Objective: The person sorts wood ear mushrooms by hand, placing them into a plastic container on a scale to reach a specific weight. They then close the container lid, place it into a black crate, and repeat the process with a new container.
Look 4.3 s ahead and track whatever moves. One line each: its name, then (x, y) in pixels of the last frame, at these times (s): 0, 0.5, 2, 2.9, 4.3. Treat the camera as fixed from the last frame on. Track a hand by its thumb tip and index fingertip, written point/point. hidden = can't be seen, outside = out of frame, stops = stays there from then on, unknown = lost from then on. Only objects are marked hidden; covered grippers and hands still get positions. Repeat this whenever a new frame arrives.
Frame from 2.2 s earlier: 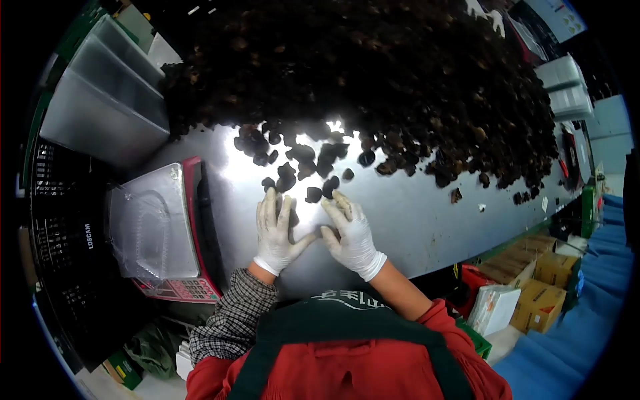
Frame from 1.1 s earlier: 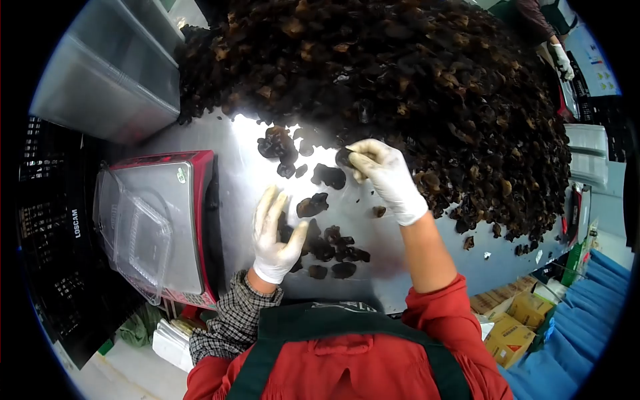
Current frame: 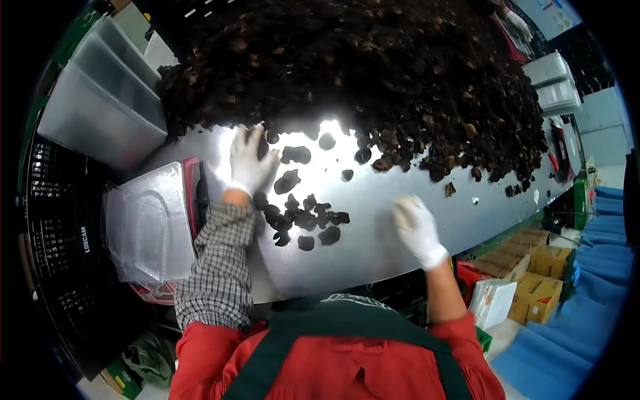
left hand: (275, 152)/(258, 127) (272, 172)/(265, 157) (272, 215)/(238, 188) (273, 215)/(241, 188) (272, 213)/(243, 191)
right hand: (402, 212)/(398, 202) (352, 144)/(352, 142) (323, 134)/(305, 118) (327, 121)/(315, 102) (309, 111)/(313, 88)

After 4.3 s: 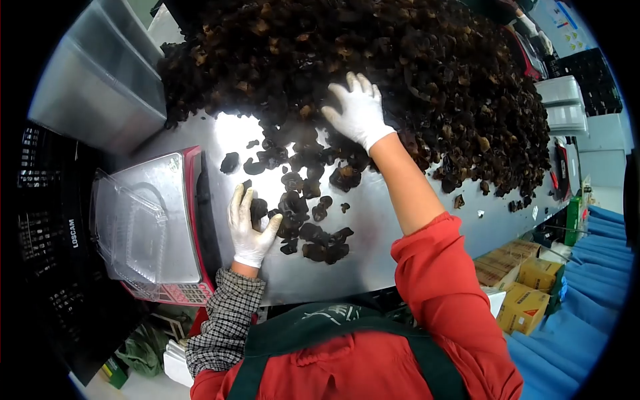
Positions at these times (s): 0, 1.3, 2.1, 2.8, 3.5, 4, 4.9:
handful of wood ear mushrooms: (305, 220) (305, 220) (305, 220) (314, 221) (314, 234) (324, 242) (337, 260)
left hand: (280, 215)/(250, 190) (279, 217)/(253, 190) (339, 155)/(321, 123) (318, 256)/(316, 228) (293, 260)/(242, 214) (313, 292)/(294, 233) (330, 285)/(336, 245)
right hand: (329, 107)/(336, 83) (366, 134)/(387, 105) (338, 185)/(352, 154) (322, 260)/(321, 236) (361, 247)/(377, 201) (360, 272)/(370, 225) (343, 287)/(337, 248)

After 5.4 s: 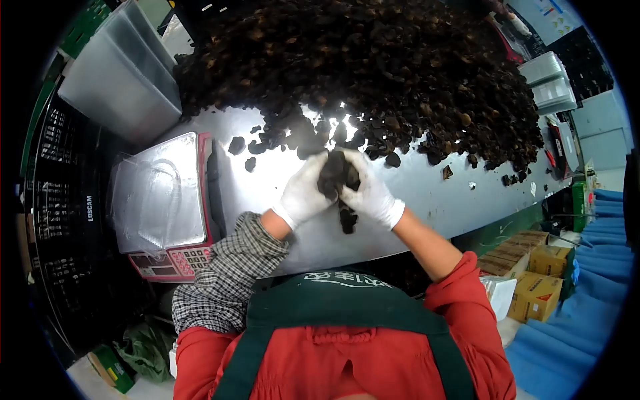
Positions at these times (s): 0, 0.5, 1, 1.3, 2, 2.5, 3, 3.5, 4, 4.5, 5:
handful of wood ear mushrooms: (337, 175) (110, 221) (137, 203) (130, 214) (124, 218) stops
left hand: (334, 188)/(331, 153) (129, 224)/(111, 199) (155, 211)/(121, 182) (135, 228)/(109, 194) (106, 264)/(97, 255) (145, 253)/(135, 246) (148, 214)/(144, 205) (117, 221)/(119, 220) (80, 205)/(86, 202) (88, 205)/(89, 201) (150, 180)/(148, 165)
right hand: (337, 186)/(337, 152) (129, 223)/(107, 198) (145, 198)/(136, 172) (144, 162)/(134, 158) (187, 156)/(182, 146) (139, 203)/(140, 197) (139, 177)/(143, 177) (143, 204)/(138, 194) (126, 150)/(123, 146) (402, 162)/(405, 168) (374, 164)/(380, 167)

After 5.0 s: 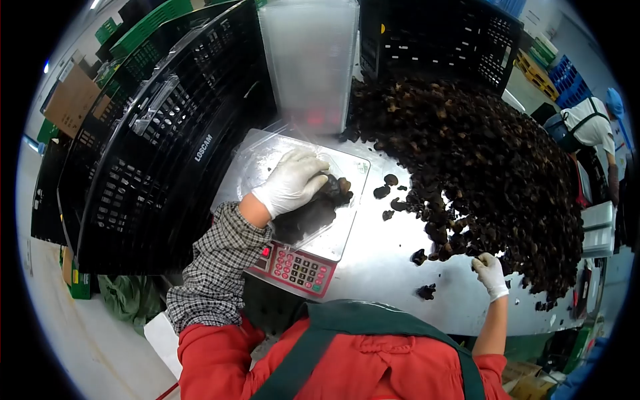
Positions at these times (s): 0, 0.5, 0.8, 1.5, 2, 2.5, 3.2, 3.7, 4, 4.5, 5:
clear plastic clamshell container: (300, 188) (300, 188) (294, 190) (304, 204) (313, 197) (119, 97) hidden hidden hidden hidden hidden
clear plastic clamshell container: hidden hidden hidden hidden hidden hidden hidden hidden hidden (290, 146) (303, 201)
handful of wood ear mushrooms: (312, 208) (312, 208) (312, 208) (294, 201) (306, 206) (114, 95) hidden hidden hidden hidden hidden
left hand: (322, 180)/(326, 165) (218, 196)/(221, 186) (230, 228)/(236, 222) (259, 231)/(269, 233) (280, 244)/(275, 236) (61, 116)/(71, 97) (150, 90)/(157, 90) (272, 2)/(271, 1) (261, 0)/outside (282, 232)/(276, 231) (421, 308)/(434, 284)
right hand: (474, 261)/(476, 264) (348, 189)/(343, 186) (343, 159)/(340, 158) (347, 216)/(332, 198) (359, 215)/(363, 209) (252, 266)/(252, 182) (473, 288)/(469, 284) (463, 286)/(466, 284) (463, 285)/(465, 283) (445, 279)/(448, 274) (463, 296)/(461, 296)

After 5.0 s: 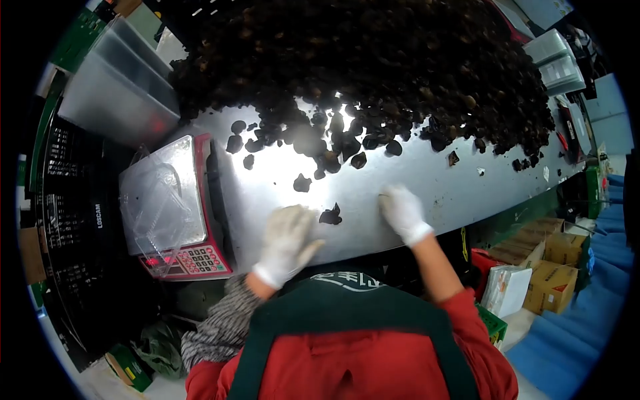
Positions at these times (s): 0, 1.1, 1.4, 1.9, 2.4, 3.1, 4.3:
handful of wood ear mushrooms: hidden (294, 189) (278, 199) (294, 195) (294, 195) (294, 195) (283, 198)
left hand: (318, 243)/(309, 211) (309, 214)/(283, 179) (295, 207)/(254, 171) (290, 219)/(238, 182) unknown
right hand: (388, 199)/(387, 199) (308, 204)/(303, 177) (274, 194)/(272, 163) (258, 127)/(263, 103) (226, 125)/(222, 118) (252, 131)/(248, 123) (280, 184)/(276, 179)

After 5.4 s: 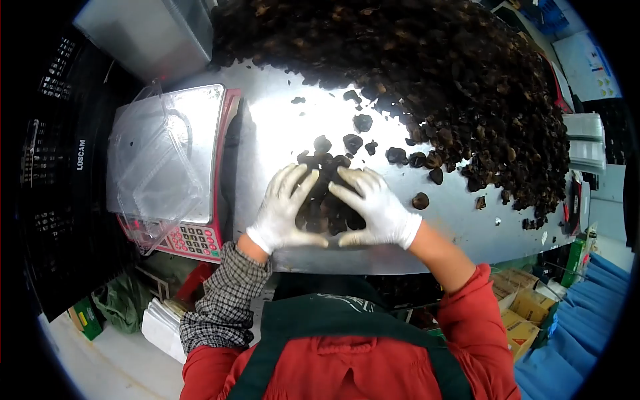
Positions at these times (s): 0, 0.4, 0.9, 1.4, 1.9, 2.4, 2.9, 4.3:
clear plastic clamshell container: (155, 170) (155, 170) (155, 170) (155, 170) (155, 170) (155, 170) (155, 161) (68, 181)
handful of wood ear mushrooms: (328, 198) (329, 204) (340, 166) (124, 180) (160, 178) (156, 183) (156, 183) (66, 188)
left hand: (324, 243)/(316, 172) (323, 232)/(332, 170) (331, 177)/(339, 149) (123, 202)/(113, 167) (153, 221)/(130, 162) (77, 228)/(73, 214) (151, 240)/(136, 221) (69, 278)/(56, 255)
right hand: (341, 242)/(334, 185) (342, 234)/(330, 182) (348, 189)/(338, 148) (126, 208)/(99, 178) (161, 178)/(133, 146) (238, 124)/(236, 108) (189, 86)/(203, 84) (112, 216)/(113, 194)

